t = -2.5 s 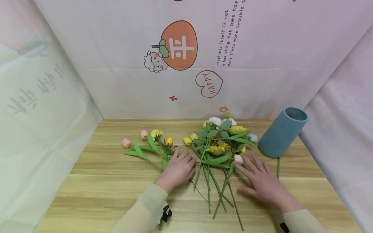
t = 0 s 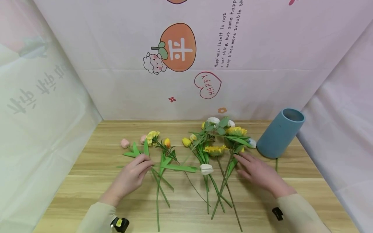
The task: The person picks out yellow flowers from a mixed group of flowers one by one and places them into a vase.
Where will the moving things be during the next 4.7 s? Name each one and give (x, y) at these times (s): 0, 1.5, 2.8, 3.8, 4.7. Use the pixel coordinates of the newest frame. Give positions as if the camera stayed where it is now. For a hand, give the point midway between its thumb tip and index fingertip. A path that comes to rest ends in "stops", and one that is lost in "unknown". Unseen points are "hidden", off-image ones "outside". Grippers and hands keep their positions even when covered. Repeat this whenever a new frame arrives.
white tulip: (170, 167) (108, 151) (110, 156) stops
pale blue tulip: (228, 137) (226, 140) (246, 154) (259, 159) (253, 157)
left hand: (157, 166) (104, 160) (107, 164) (134, 162) unknown
right hand: (239, 163) (225, 141) (246, 146) (257, 153) (234, 160)

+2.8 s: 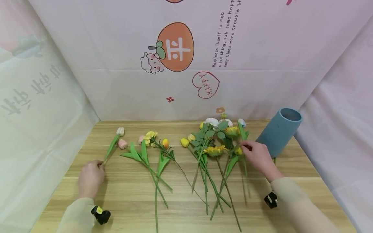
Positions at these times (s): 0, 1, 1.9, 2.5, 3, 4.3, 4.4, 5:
pale blue tulip: (244, 154) (258, 158) (250, 157) stops
sunflower with large leaves: (231, 145) (231, 145) (231, 145) (231, 147) (230, 145) (219, 128) (218, 131) (214, 131)
left hand: (105, 165) (132, 163) unknown
right hand: (244, 145) (255, 153) (232, 159) (231, 167) (234, 162) (236, 141) (235, 140) (237, 128)

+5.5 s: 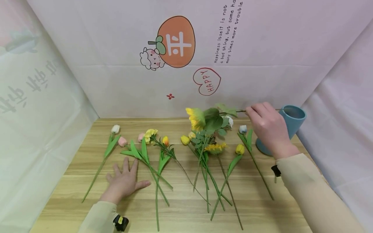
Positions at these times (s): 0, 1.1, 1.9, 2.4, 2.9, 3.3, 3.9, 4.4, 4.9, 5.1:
sunflower with large leaves: (227, 114) (296, 82) (291, 95) stops
yellow tulip: (227, 177) (227, 177) (227, 177) (227, 177) (227, 177) (227, 177) (227, 177) (228, 177) (233, 174) (234, 170)
right hand: (253, 109) (295, 104) (290, 114) (265, 125) (246, 147) (240, 161) (235, 179) (232, 185) (238, 181) (240, 178)

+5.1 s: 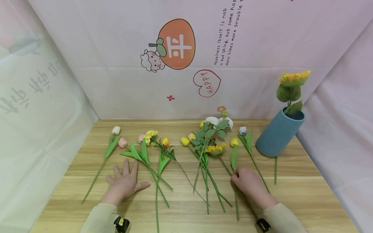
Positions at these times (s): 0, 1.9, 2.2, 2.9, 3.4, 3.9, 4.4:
yellow tulip: (234, 171) (227, 144) (225, 144) (227, 136) (237, 125) (253, 112) (271, 106)
right hand: (240, 179) (239, 147) (238, 145) (243, 133) (253, 122) (266, 113) (280, 107)

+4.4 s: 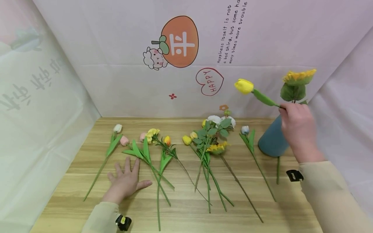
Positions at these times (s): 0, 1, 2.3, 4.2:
yellow tulip: (275, 105) (295, 101) (294, 110) (294, 110)
right hand: (284, 107) (303, 109) (279, 133) (230, 165)

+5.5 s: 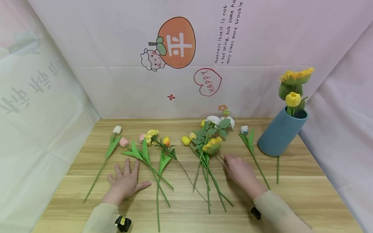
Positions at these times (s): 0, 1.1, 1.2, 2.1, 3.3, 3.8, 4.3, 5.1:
sunflower with brown stem: (227, 164) (225, 146) (225, 144) (225, 136) (281, 105) (304, 106) (328, 102) (316, 104)
right hand: (228, 164) (230, 148) (232, 146) (238, 133) (291, 106) (308, 107) (322, 108) (280, 141)

